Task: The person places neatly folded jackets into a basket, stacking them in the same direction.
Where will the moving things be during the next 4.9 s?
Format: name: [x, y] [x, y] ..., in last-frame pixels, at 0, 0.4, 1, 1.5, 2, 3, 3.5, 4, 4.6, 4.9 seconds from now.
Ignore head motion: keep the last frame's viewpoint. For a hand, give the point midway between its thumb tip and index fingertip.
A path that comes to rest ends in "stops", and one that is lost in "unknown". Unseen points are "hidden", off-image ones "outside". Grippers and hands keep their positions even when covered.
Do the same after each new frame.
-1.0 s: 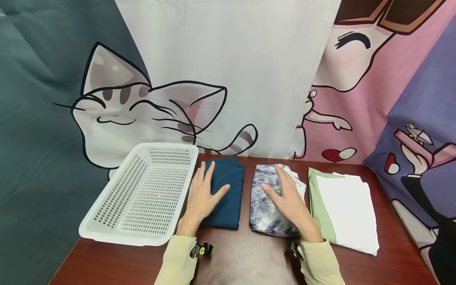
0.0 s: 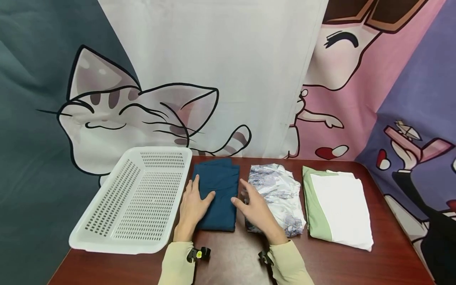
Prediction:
dark teal folded jacket: [216, 196] [216, 196] [221, 196] [223, 196] [227, 192] [229, 190] [209, 186] [187, 187] [168, 188] [161, 189]
left hand: [204, 184] [198, 188] [199, 190] [202, 186] [208, 183] [202, 180] [181, 177] [159, 176] [139, 177] [133, 177]
right hand: [236, 189] [232, 197] [234, 196] [236, 193] [242, 188] [248, 181] [228, 178] [206, 179] [186, 183] [180, 185]

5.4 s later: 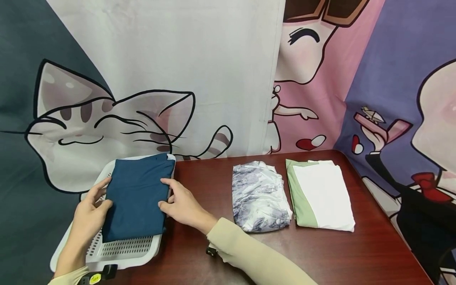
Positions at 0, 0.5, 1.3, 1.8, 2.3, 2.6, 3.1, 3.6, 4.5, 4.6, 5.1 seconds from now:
dark teal folded jacket: [138, 198] [132, 200] [131, 204] [132, 210] [134, 214] stops
left hand: [106, 188] [100, 192] [100, 196] [104, 199] [111, 195] [122, 191] [173, 185] [206, 183] [228, 187] [229, 189] [235, 195]
right hand: [157, 193] [150, 195] [148, 198] [149, 198] [152, 198] [175, 192] [229, 177] [268, 172] [278, 181] [278, 183] [274, 188]

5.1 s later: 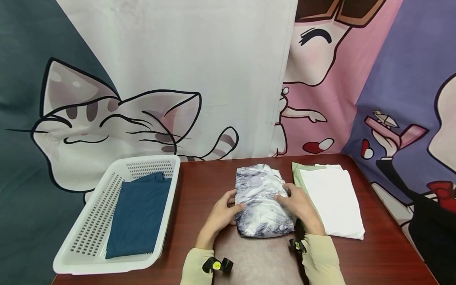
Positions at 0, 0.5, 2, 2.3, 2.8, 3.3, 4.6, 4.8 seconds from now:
gray and white marbled folded jacket: [262, 201] [257, 203] [252, 194] [253, 197] [253, 199] [255, 201] [251, 199] [251, 199]
left hand: [241, 198] [237, 200] [229, 193] [232, 193] stops
right hand: [280, 192] [277, 193] [273, 186] [269, 189] [270, 192] [272, 194] [266, 189] [267, 189]

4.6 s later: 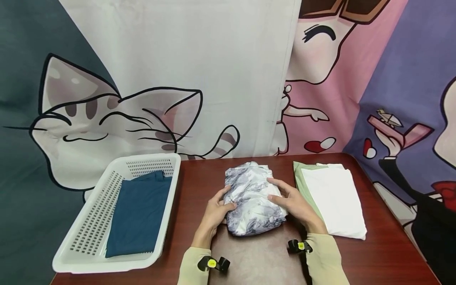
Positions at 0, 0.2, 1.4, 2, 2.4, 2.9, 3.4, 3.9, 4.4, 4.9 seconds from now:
gray and white marbled folded jacket: [252, 199] [253, 198] [236, 192] [221, 193] [201, 191] [174, 193] [154, 199] [143, 200] [135, 202] [129, 206]
left hand: [233, 197] [234, 196] [214, 186] [196, 188] [174, 185] [147, 185] [129, 190] [117, 191] [112, 193] [104, 195]
right hand: [268, 189] [268, 188] [257, 184] [241, 184] [221, 181] [193, 181] [177, 185] [167, 187] [160, 191] [154, 198]

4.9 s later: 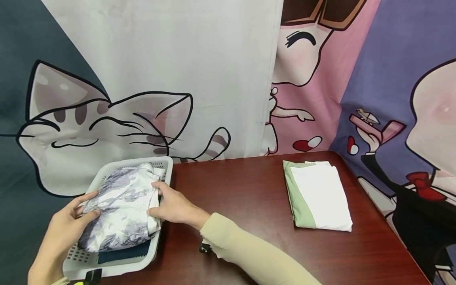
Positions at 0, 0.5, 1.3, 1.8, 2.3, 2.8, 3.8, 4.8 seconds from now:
left hand: [96, 199] [91, 202] [92, 206] [96, 202] [147, 192] [204, 185] [267, 183] [287, 201]
right hand: [147, 200] [142, 204] [135, 210] [146, 203] [205, 185] [252, 176] [310, 170] [331, 187]

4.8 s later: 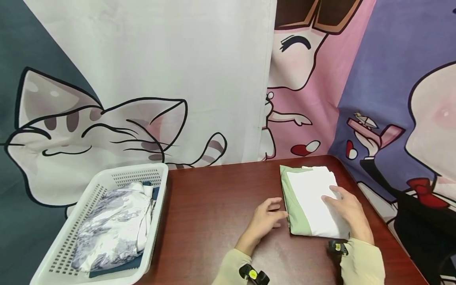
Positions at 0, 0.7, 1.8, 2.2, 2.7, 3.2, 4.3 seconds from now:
white and green folded jacket: [315, 202] [283, 201] [271, 201] [270, 201] stops
left hand: [285, 207] [264, 201] [253, 201] [252, 200] stops
right hand: [330, 192] [298, 190] [287, 191] [288, 191] [284, 194] stops

